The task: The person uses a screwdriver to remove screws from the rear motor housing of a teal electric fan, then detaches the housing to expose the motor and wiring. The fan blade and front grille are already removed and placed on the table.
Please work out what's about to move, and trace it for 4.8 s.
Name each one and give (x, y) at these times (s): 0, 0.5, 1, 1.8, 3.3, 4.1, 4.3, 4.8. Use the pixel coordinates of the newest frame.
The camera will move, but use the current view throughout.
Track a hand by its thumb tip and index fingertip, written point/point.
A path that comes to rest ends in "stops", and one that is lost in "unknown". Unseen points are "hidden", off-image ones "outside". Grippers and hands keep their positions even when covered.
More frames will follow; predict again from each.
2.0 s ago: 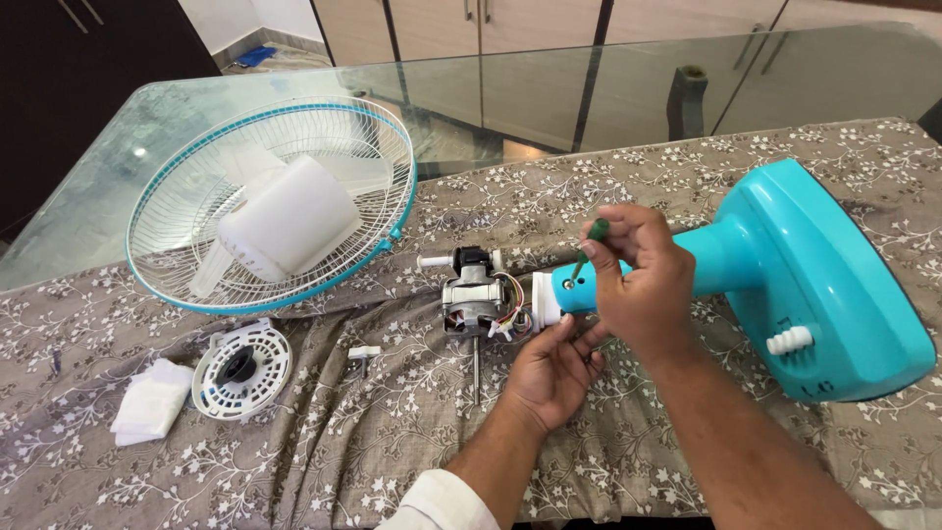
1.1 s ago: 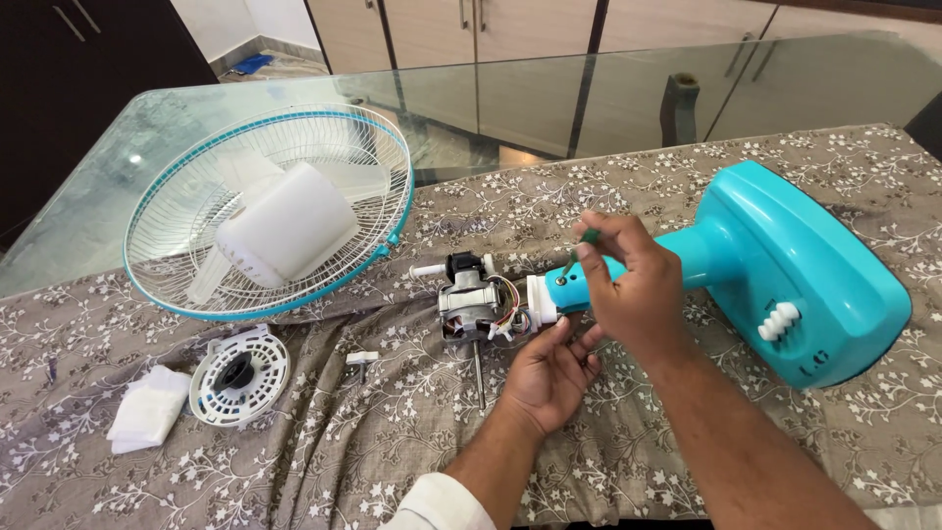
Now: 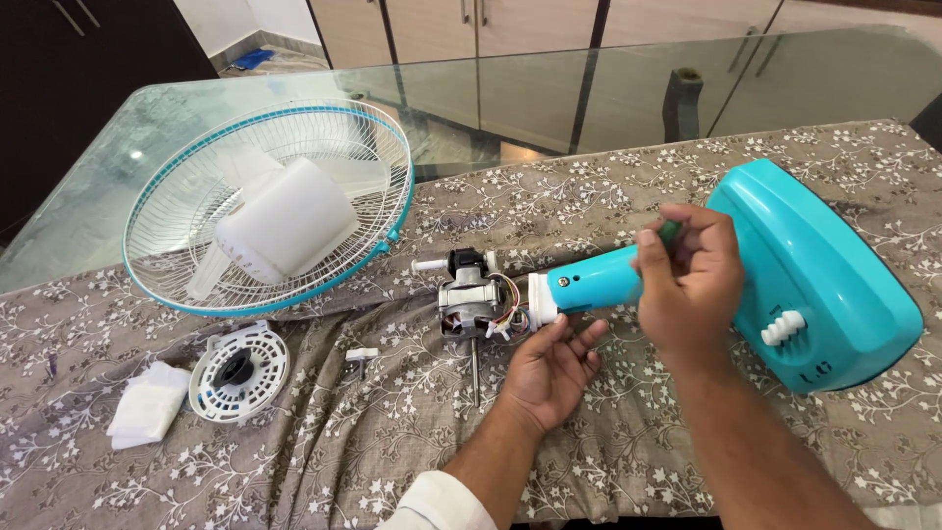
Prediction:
green-handled screwdriver: (662, 240) (632, 339) (635, 336) (630, 331) (612, 249) (610, 254) (604, 255) (593, 247)
left hand: (560, 315)/(569, 321) (548, 306)/(576, 307) (540, 304)/(577, 307) (541, 305)/(574, 305) (548, 313)/(564, 308) (559, 318)/(566, 310) stops
right hand: (645, 233)/(666, 216) (605, 330)/(620, 317) (617, 337)/(626, 317) (623, 340)/(628, 315) (604, 240)/(641, 223) (600, 248)/(636, 231) (593, 250)/(626, 230) (577, 241)/(613, 221)

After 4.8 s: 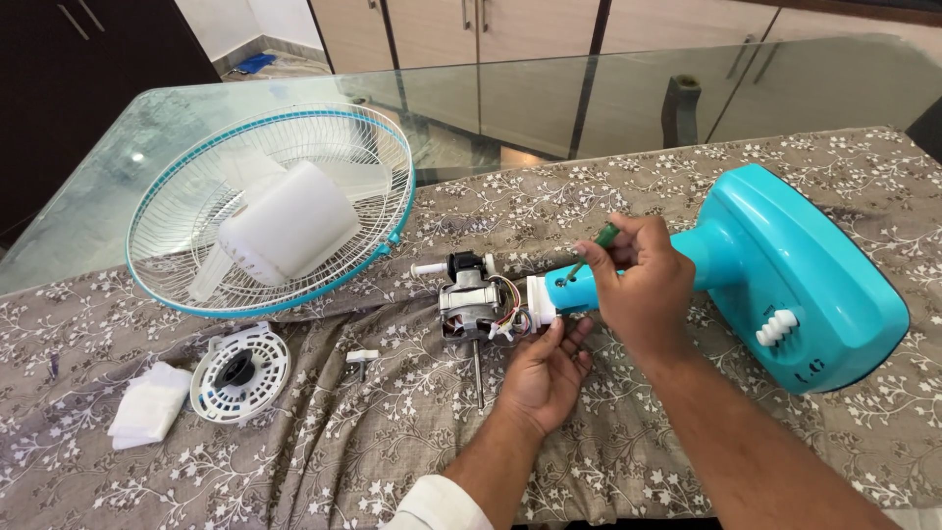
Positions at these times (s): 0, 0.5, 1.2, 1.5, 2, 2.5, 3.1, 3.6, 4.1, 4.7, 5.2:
green-handled screwdriver: (595, 250) (590, 251) (592, 251) (593, 251) (651, 253) hidden hidden hidden hidden hidden (664, 415)
long metal screw: (561, 283) (561, 283) (561, 283) (561, 283) (561, 283) (561, 283) (562, 285) hidden hidden hidden (623, 335)
left hand: (556, 319)/(564, 312) (558, 320)/(566, 312) (555, 320)/(564, 312) (556, 321)/(566, 312) (546, 313)/(570, 313) (546, 313)/(573, 308) (545, 310)/(574, 319) (548, 313)/(576, 318) (553, 310)/(574, 318) (554, 313)/(574, 314) (596, 333)/(608, 323)
right hand: (579, 244)/(614, 224) (584, 241)/(602, 216) (587, 241)/(611, 196) (595, 244)/(592, 210) (644, 249)/(631, 241) (596, 283)/(596, 268) (559, 293)/(563, 284) (560, 283)/(563, 281) (551, 287)/(568, 277) (599, 252)/(611, 252) (638, 346)/(637, 339)

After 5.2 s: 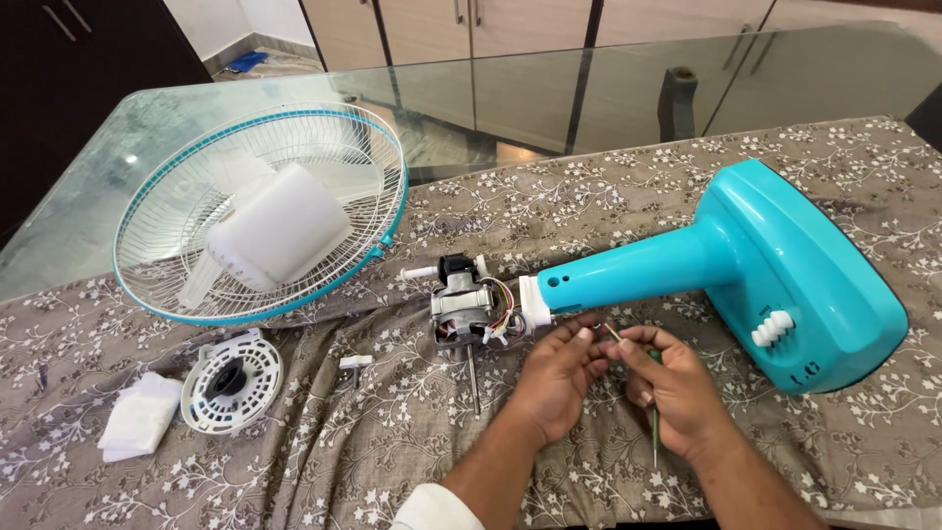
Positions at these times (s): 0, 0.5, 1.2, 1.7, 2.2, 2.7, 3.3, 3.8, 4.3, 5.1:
green-handled screwdriver: (653, 412) (648, 425) (642, 411) (643, 406) (589, 406) (489, 414) (383, 403) (372, 404) stops
teal fan stand with base: (760, 275) (760, 275) (760, 275) (760, 275) (760, 275) (760, 275) (760, 275) (760, 275) (749, 270) (789, 273)
long metal screw: (612, 333) (619, 352) (334, 380) stops
left hand: (586, 331)/(597, 321) (605, 356)/(612, 345) (330, 390)/(324, 381) (337, 393)/(325, 376) (507, 461)/(493, 411) (466, 426)/(476, 408) (399, 405)/(394, 395) (511, 350)/(483, 295) (499, 356)/(482, 299) (496, 353)/(480, 297)
right hand: (628, 343)/(627, 336) (637, 353)/(624, 344) (623, 371)/(618, 357) (619, 373)/(616, 354) (571, 394)/(575, 376) (547, 413)/(553, 390) (577, 389)/(582, 381) (608, 345)/(602, 344) (599, 273)/(594, 278) (646, 256)/(640, 259)

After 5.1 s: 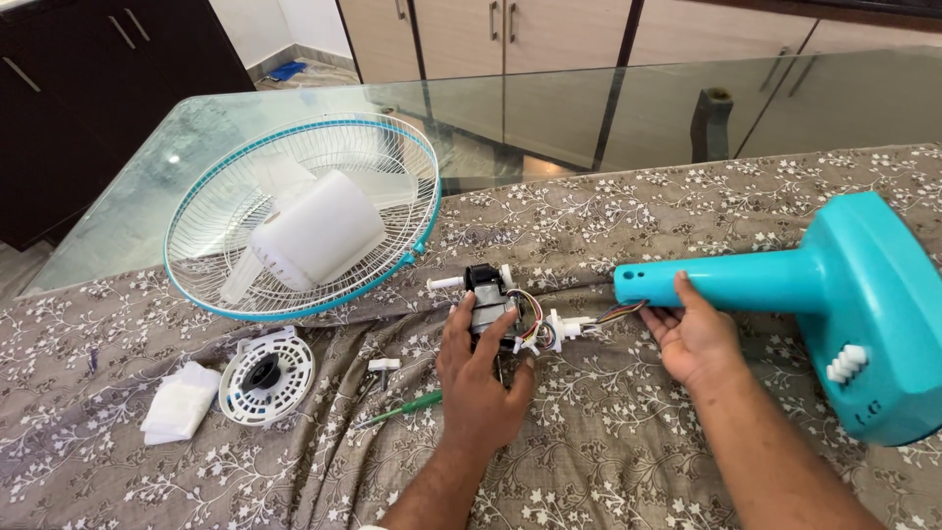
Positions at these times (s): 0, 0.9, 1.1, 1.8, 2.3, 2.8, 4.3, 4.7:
teal fan stand with base: (833, 302) (833, 304) (833, 304) (833, 304) (833, 304) (833, 304) (706, 298) (689, 294)
fan motor with shaft and wiring: (493, 311) (501, 318) (508, 319) (495, 230) (500, 226) (502, 242) stops
left hand: (524, 367)/(510, 310) (493, 388)/(467, 366) (516, 377)/(518, 391) (484, 255)/(496, 275) (490, 263)/(478, 264) (569, 365)/(554, 341) (635, 395)/(591, 334) (599, 346)/(586, 322)
right hand: (680, 276)/(672, 279) (635, 378)/(654, 364) (633, 383)/(652, 368) (637, 379)/(656, 358) (642, 383)/(661, 373) (660, 373)/(670, 368) (691, 409)/(704, 396) (772, 400)/(808, 357)

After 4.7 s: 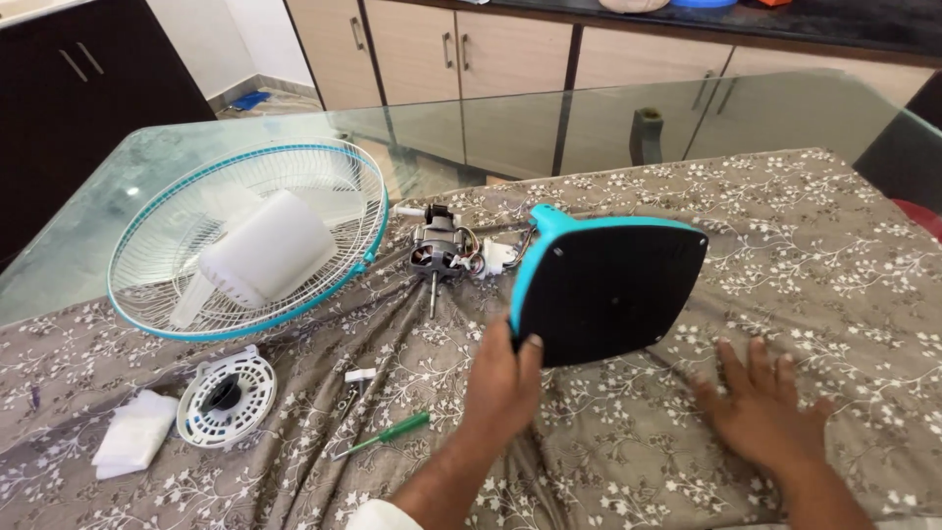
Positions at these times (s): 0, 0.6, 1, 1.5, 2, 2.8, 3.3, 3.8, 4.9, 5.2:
green-handled screwdriver: (384, 434) (384, 434) (413, 432) (462, 435) (541, 407) (541, 412) (518, 414) (519, 414) (529, 391) (519, 404)
teal fan stand with base: (606, 284) (545, 288) (543, 291) (543, 291) (543, 291) (576, 294) stops
left hand: (533, 337)/(523, 317) (442, 350)/(449, 315) (413, 418)/(409, 396) (460, 436)/(474, 429) (465, 381)/(429, 334) (498, 367)/(499, 336) (494, 365)/(498, 334) (492, 365)/(495, 332) (491, 373)/(492, 343) (481, 369)/(495, 349)
right hand: (697, 380)/(727, 340) (711, 366)/(749, 328) (658, 378)/(671, 368) (538, 446)/(547, 431) (559, 436)/(537, 438) (542, 421)/(525, 429) (517, 417)/(505, 431) (526, 406)/(505, 425) (528, 406)/(537, 402) (527, 393)/(508, 407)

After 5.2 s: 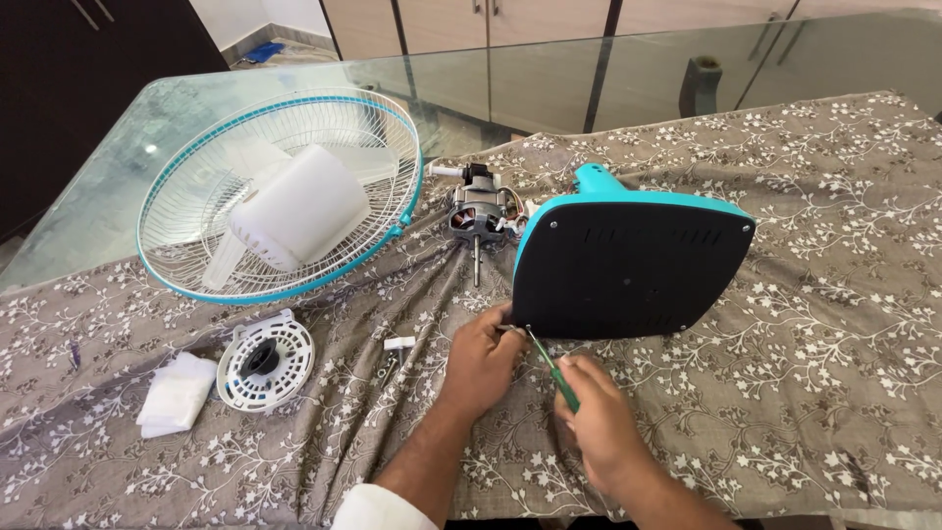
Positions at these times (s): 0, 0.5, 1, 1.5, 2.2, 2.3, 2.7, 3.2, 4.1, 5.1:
green-handled screwdriver: (555, 371) (539, 384) (542, 384) (562, 371) (555, 364) (561, 372) (551, 377) (553, 373) (566, 375) (560, 362)
right hand: (566, 361)/(543, 374) (551, 373)/(526, 375) (535, 370)/(538, 376) (569, 357)/(548, 366) (547, 369)/(552, 359) (560, 360)/(549, 364) (551, 364)/(538, 366) (561, 357)/(543, 369) (576, 358)/(560, 349) (560, 362)/(573, 347)

